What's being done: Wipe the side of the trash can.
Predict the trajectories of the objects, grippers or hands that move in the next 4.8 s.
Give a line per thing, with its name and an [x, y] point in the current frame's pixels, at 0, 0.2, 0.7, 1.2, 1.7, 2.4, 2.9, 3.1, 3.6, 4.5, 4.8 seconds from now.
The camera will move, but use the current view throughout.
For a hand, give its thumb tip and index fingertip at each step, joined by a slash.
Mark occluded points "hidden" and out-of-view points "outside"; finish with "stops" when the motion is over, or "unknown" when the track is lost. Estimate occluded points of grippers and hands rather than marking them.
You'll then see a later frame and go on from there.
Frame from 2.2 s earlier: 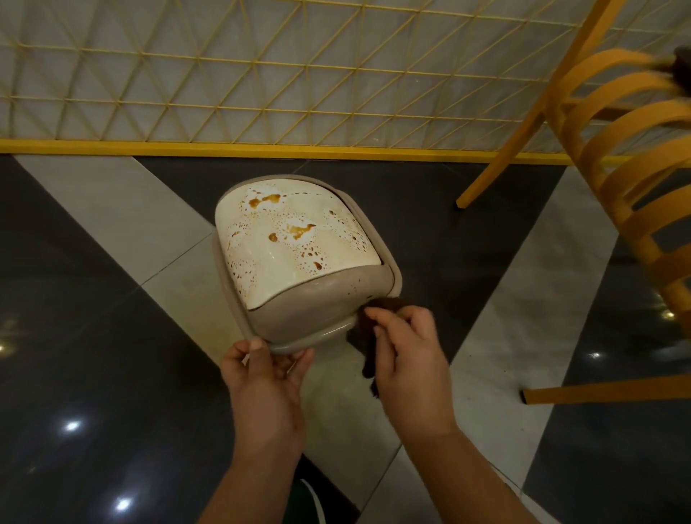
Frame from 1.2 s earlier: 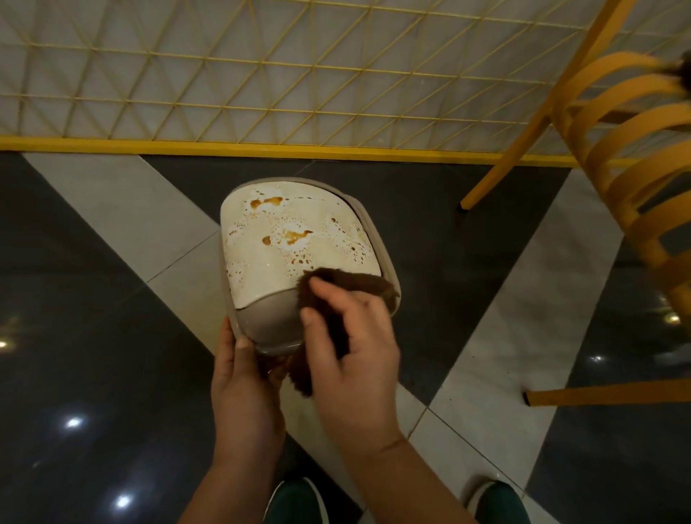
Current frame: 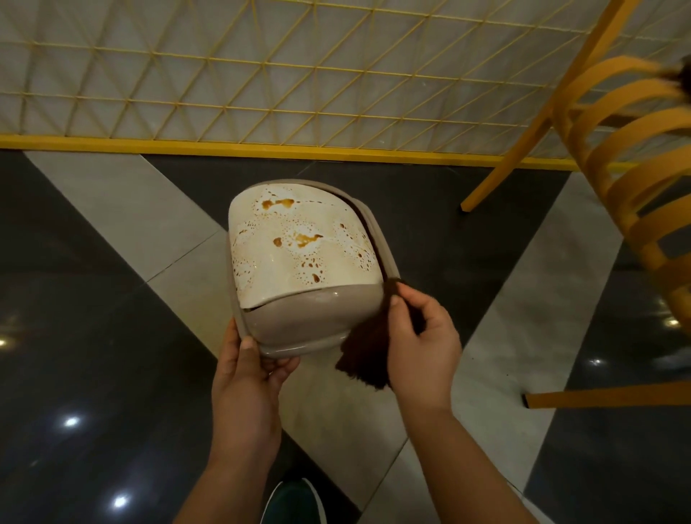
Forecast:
beige trash can with white swing lid: [313, 268] [315, 267] [314, 263] [314, 268] [314, 271] [303, 268] [316, 275] [314, 276] [314, 274] [288, 260] [289, 261]
dark brown cloth: [369, 346] [390, 347] [380, 363] [342, 388] [347, 386] [385, 348] [356, 378] [329, 403] [315, 404] [357, 351] [331, 388]
left hand: [246, 330]/[245, 301] [245, 329]/[246, 301] [312, 334]/[310, 326] [317, 341]/[311, 329] [319, 342]/[313, 326] [323, 345]/[318, 330] [300, 352]/[301, 346] [290, 351]/[291, 342] [282, 351]/[284, 341] [292, 332]/[281, 325] [291, 334]/[281, 326]
right hand: [393, 297]/[394, 281] [413, 301]/[412, 289] [410, 312]/[400, 302] [328, 338]/[345, 334] [346, 333]/[349, 332] [382, 299]/[380, 310] [358, 328]/[353, 336] [325, 351]/[324, 350] [317, 355]/[318, 351] [361, 304]/[365, 300] [339, 336]/[354, 328]

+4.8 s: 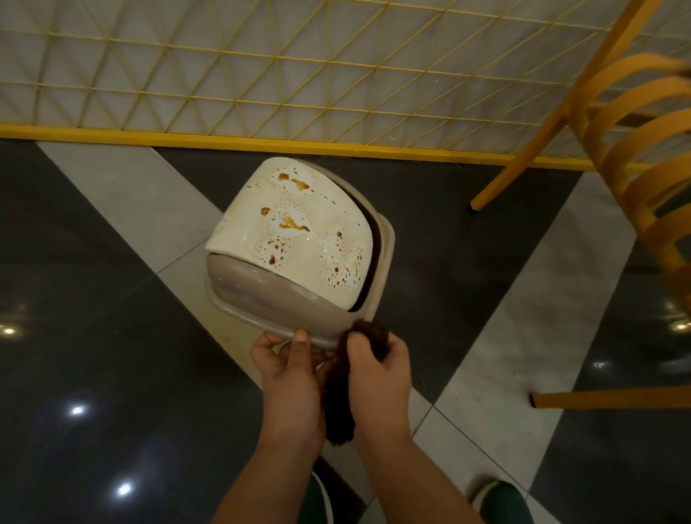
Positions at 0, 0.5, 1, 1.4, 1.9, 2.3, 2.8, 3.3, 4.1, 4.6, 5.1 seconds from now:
beige trash can with white swing lid: [302, 255] [318, 264] [328, 263] [320, 271] [327, 275] [327, 273] [328, 271] [327, 276] [326, 272] [324, 274] [336, 288]
dark brown cloth: [342, 382] [334, 375] [337, 374] [398, 345] [395, 323] [354, 378] [391, 318] [422, 293] [415, 255] [412, 284] [388, 334]
left hand: [303, 328]/[293, 319] [259, 334]/[262, 331] [262, 326]/[270, 326] [235, 321]/[247, 314] [301, 335]/[283, 329] [304, 338]/[290, 334] [306, 336]/[294, 333] [305, 336]/[291, 330] [303, 337]/[291, 330] [302, 334]/[290, 328] [265, 327]/[255, 304]
right hand: [351, 331]/[366, 323] [348, 326]/[367, 327] [363, 329]/[378, 327] [413, 296]/[418, 287] [398, 312]/[416, 284] [362, 354]/[369, 332] [364, 342]/[369, 331] [451, 252]/[446, 243] [422, 262]/[420, 234] [415, 294]/[414, 270] [386, 353]/[381, 322]

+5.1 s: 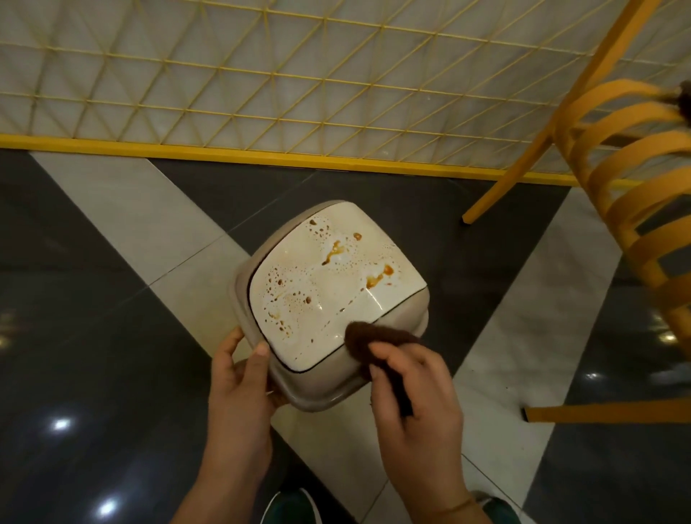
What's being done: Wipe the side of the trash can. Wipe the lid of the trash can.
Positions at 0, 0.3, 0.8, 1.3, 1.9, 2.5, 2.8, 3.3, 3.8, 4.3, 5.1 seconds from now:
beige trash can with white swing lid: [329, 303] [322, 304] [324, 310] [323, 309] [284, 312] [278, 301] [282, 299] [289, 298] [288, 298] [284, 298] [253, 290]
dark brown cloth: [380, 350] [412, 331] [413, 353] [409, 359] [347, 353] [348, 327] [337, 379] [345, 345] [337, 313] [341, 287] [353, 276]
left hand: [258, 341]/[248, 318] [253, 341]/[238, 310] [244, 328]/[244, 299] [388, 358]/[383, 314] [325, 364]/[317, 346] [305, 352]/[302, 339] [304, 346]/[299, 333] [306, 342]/[299, 334] [307, 343]/[298, 338] [308, 343]/[301, 338] [284, 345]/[231, 292]
right hand: [378, 370]/[373, 338] [424, 311]/[430, 284] [429, 321]/[430, 295] [418, 334]/[425, 309] [359, 363]/[345, 340] [355, 332]/[346, 312] [344, 371]/[339, 345] [347, 338]/[346, 317] [340, 326]/[336, 303] [343, 305]/[341, 277] [348, 233]/[342, 222]

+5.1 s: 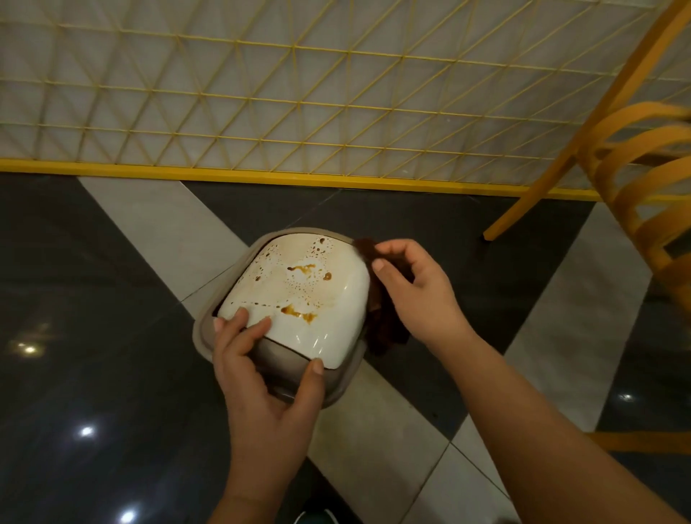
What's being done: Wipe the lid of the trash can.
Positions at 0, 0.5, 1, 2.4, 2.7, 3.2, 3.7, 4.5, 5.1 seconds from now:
beige trash can with white swing lid: [289, 314] [342, 316] [373, 326] [371, 322] stops
dark brown cloth: [381, 300] [424, 348] [388, 373] [381, 344] [388, 333] [360, 363] [378, 352] [373, 346] [433, 362]
left hand: [319, 367]/[269, 316] [313, 328]/[317, 306] [331, 336]/[333, 315] [325, 332]/[331, 311] [325, 333]/[331, 314] [321, 332]/[331, 315] [322, 331]/[330, 315] [316, 330]/[330, 312] [325, 332]/[331, 313]
right hand: [376, 259]/[371, 248] [440, 303]/[439, 291] [384, 386]/[384, 365] [390, 366]/[380, 333] [394, 357]/[386, 325] [376, 392]/[359, 369] [400, 370]/[386, 348] [379, 375]/[364, 350] [443, 340]/[448, 322]

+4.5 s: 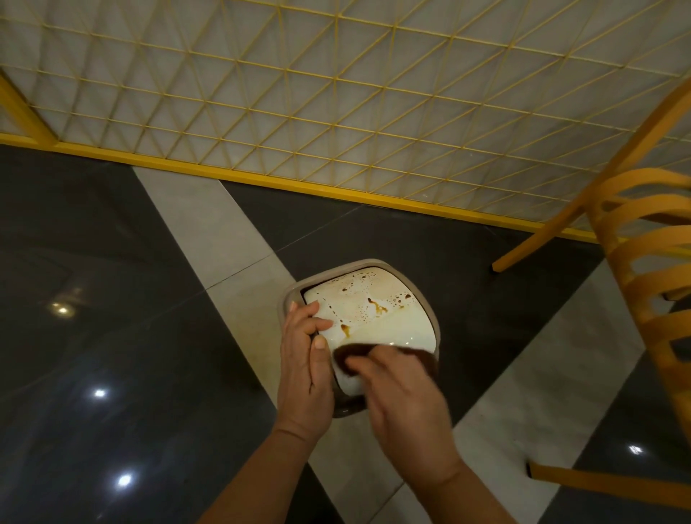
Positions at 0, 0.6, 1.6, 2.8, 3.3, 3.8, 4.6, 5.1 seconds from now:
beige trash can with white swing lid: [361, 334] [362, 335] [363, 332] [371, 351] [375, 353] [373, 348] [384, 353] [384, 355]
dark brown cloth: [362, 355] [411, 376] [354, 334] [407, 337] [339, 330] [400, 329] [390, 389] [415, 408]
left hand: [317, 335]/[331, 322] [325, 338]/[332, 323] [321, 336]/[332, 320] [310, 321]/[320, 304] [310, 316]/[327, 296] [318, 304]/[325, 289] [358, 306]/[347, 270] [359, 306]/[349, 269]
right hand: [363, 380]/[354, 357] [423, 359]/[428, 345] [345, 372]/[344, 337] [412, 356]/[408, 331] [353, 375]/[337, 337] [403, 346]/[396, 322] [389, 410]/[380, 381] [424, 390]/[416, 372]

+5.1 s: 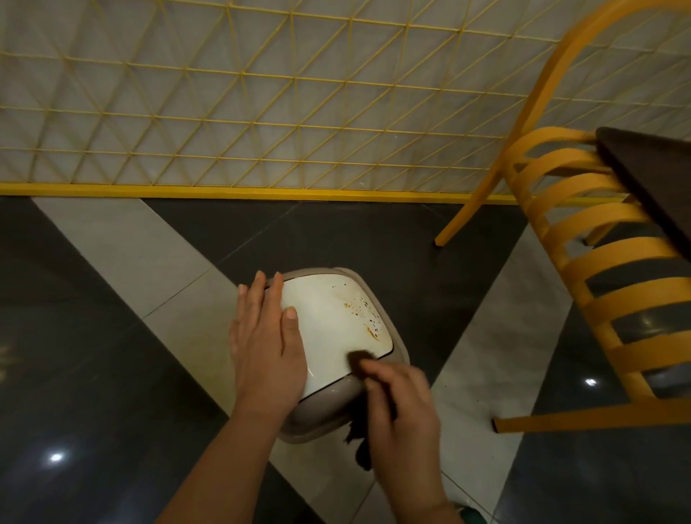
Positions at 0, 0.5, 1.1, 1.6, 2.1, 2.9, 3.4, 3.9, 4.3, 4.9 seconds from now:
beige trash can with white swing lid: [325, 350] [303, 343] [304, 346] [302, 348] [306, 347] [306, 347] [306, 346] [306, 347] [307, 346] [293, 353]
dark brown cloth: [362, 398] [335, 401] [291, 348] [290, 309] [345, 312] [358, 374] [349, 383] [337, 380] [329, 389] [373, 362]
left hand: [290, 305]/[277, 269] [273, 303]/[258, 275] [228, 282]/[259, 277] [236, 285]/[253, 274] [287, 302]/[256, 271] [275, 304]/[256, 276] [277, 304]/[257, 276] [276, 304]/[259, 277] [284, 300]/[263, 270] [262, 308]/[245, 287]
right hand: [369, 377]/[358, 361] [328, 410]/[321, 383] [299, 361]/[285, 343] [300, 318]/[283, 303] [347, 320]/[338, 303] [360, 366]/[348, 352] [351, 379]/[356, 351] [349, 395]/[333, 358] [347, 414]/[331, 370] [376, 363]/[380, 328]

